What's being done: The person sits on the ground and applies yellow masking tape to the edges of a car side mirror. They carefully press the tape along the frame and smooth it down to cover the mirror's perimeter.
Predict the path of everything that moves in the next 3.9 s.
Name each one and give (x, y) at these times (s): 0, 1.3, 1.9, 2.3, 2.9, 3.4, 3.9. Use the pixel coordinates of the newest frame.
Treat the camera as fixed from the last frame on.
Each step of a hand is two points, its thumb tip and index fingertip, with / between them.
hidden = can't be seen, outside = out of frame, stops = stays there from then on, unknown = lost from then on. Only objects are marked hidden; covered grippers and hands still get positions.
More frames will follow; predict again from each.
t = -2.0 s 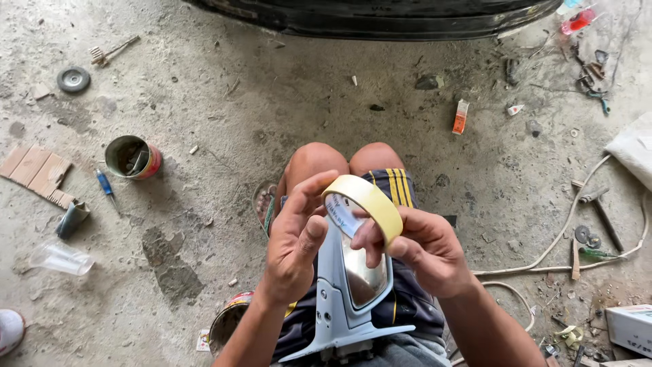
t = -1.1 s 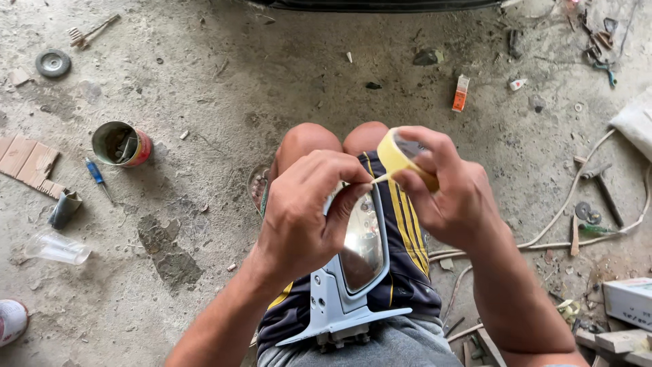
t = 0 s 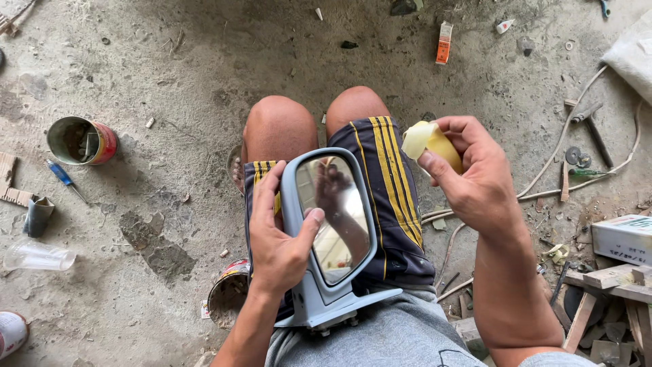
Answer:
yellow masking tape roll: (434, 149) (433, 170) (416, 178) (397, 171) (472, 127) (500, 119) (413, 323)
strip of yellow masking tape: hidden hidden hidden hidden hidden (382, 185) (305, 223)
left hand: (318, 213)/(280, 165) (334, 262)/(292, 189) (385, 202)/(384, 165) (320, 173)/(325, 171) (209, 154)/(117, 113) (457, 295)/(454, 266) (297, 206)/(260, 186)
right hand: (423, 152)/(429, 130) (427, 161)/(426, 153) (395, 168)/(396, 179) (401, 192)/(381, 146) (450, 142)/(455, 139) (534, 88)/(519, 93) (422, 353)/(409, 338)

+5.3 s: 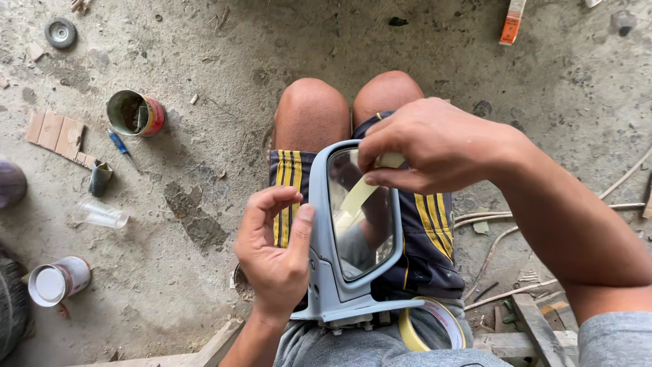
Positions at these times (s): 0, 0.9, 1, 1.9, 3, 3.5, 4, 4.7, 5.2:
strip of yellow masking tape: (362, 191) (340, 176) (339, 177) (337, 176) (336, 170) (335, 167) (333, 166) (335, 164) (340, 155)
left hand: (305, 206)/(295, 194) (330, 200)/(312, 171) (330, 202)/(311, 171) (329, 192)/(312, 166) (332, 202)/(311, 167) (328, 181)/(312, 165) (327, 178)/(311, 164) (328, 168)/(311, 164) (328, 158)/(312, 163)
right hand: (368, 181)/(376, 175) (346, 165)/(343, 169) (348, 163)/(347, 169) (340, 168)/(345, 138) (335, 157)/(342, 144) (331, 154)/(341, 148) (339, 158)/(348, 151) (325, 155)/(340, 149) (337, 150)/(348, 137)

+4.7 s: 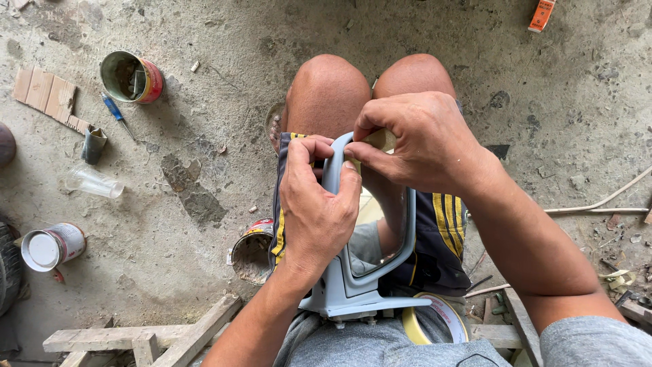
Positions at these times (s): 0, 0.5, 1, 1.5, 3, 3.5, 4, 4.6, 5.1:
gray car side mirror: (367, 224) (370, 223) (371, 222) (371, 217) (375, 216) stops
strip of yellow masking tape: (357, 158) (363, 149) (367, 145) (379, 140) (393, 142) (396, 137) (379, 141) (377, 143) (391, 139)
left hand: (349, 162)/(330, 157) (350, 151)/(332, 156) (348, 152)/(343, 144) (349, 148)/(342, 139) (350, 145)/(342, 140) (357, 138)/(341, 142) stops
right hand: (346, 148)/(363, 141) (360, 143)/(373, 129) (363, 133)/(377, 124) (362, 132)/(375, 133) (370, 137)/(381, 143) (382, 136)/(393, 127) (380, 139)/(388, 138) (390, 144)/(402, 144) (378, 134)/(390, 136)

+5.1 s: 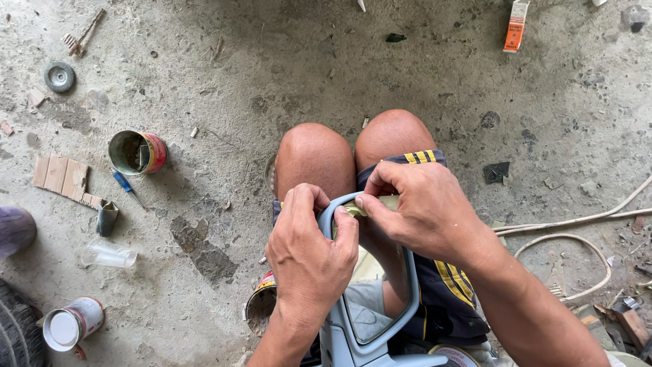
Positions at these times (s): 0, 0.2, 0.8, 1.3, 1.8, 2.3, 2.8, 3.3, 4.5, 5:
gray car side mirror: (367, 283) (367, 282) (368, 283) (364, 291) (359, 296) stops
strip of yellow masking tape: (373, 205) (376, 205) (370, 205) (365, 210) (373, 204) (373, 207) (368, 214) (370, 211) (365, 220) (369, 217)
left hand: (339, 212)/(324, 212) (339, 212)/(325, 212) (335, 227)/(328, 209) (329, 248)/(323, 212) (319, 253)/(323, 216) stops
right hand: (360, 201)/(373, 200) (362, 200)/(375, 203) (362, 198)/(376, 201) (359, 231)/(342, 223) (344, 259)/(333, 229) (355, 246)/(334, 230) (346, 234)/(333, 223) (354, 245)/(337, 240) (352, 276)/(322, 273) (349, 246)/(333, 244)

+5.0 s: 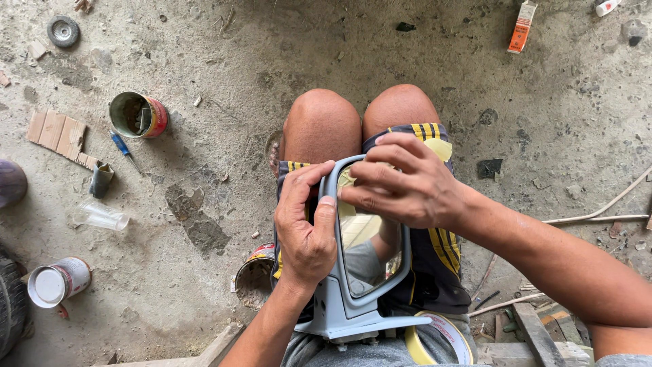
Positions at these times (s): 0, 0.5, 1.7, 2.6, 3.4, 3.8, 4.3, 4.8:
gray car side mirror: (362, 245) (361, 244) (361, 244) (367, 256) (370, 250) (368, 248) (367, 246) (379, 236)
strip of yellow masking tape: (379, 166) (373, 165) (378, 165) (395, 182) (392, 172) (392, 168) (392, 165) (396, 168)
left hand: (326, 196)/(332, 165) (325, 195)/(332, 165) (339, 198)/(333, 163) (353, 227)/(334, 191) (349, 198)/(343, 167) (349, 199)/(345, 160) (360, 180)/(348, 156) (368, 163)/(363, 156)
right hand: (358, 191)/(342, 191) (361, 169)/(346, 172) (361, 188)/(340, 184) (397, 220)/(413, 175) (393, 204)/(391, 189) (361, 196)/(352, 178) (426, 151)/(427, 132) (437, 164)/(437, 161)

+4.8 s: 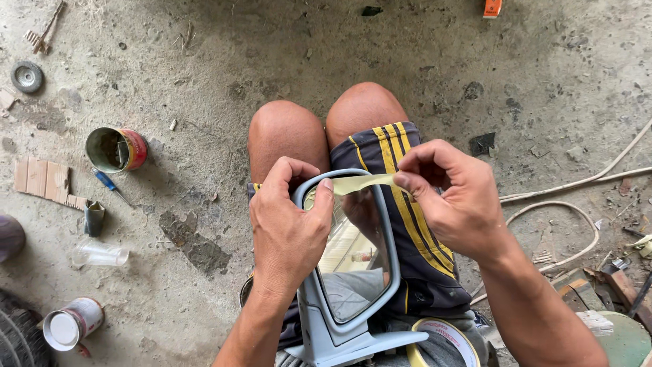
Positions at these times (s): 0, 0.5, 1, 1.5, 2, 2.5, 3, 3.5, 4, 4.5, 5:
gray car side mirror: (347, 261) (345, 261) (341, 259) (343, 254) (349, 256) (354, 258) (359, 261) (363, 260) (364, 256) (360, 261) (360, 262)
strip of yellow masking tape: (357, 183) (353, 184) (344, 185) (343, 183) (355, 186) (365, 185) (373, 188) (365, 188) (372, 192) (379, 195) (375, 200)
left hand: (325, 184)/(319, 176) (324, 183)/(318, 182) (320, 181)/(315, 183) (322, 181)/(317, 180) (337, 176)/(312, 181) (348, 197)/(354, 170) (357, 204)/(359, 177) (353, 202)/(363, 178) (359, 205)/(371, 175) (362, 211)/(370, 182) (363, 206)/(367, 188)
right hand: (400, 173)/(399, 169) (397, 177)/(373, 173) (399, 195)/(354, 183) (385, 200)/(350, 179) (386, 187)/(353, 176) (385, 186)/(368, 174) (404, 188)/(385, 189) (386, 204)/(369, 183) (391, 204)/(370, 181) (404, 198)/(387, 193) (396, 215)/(376, 200)

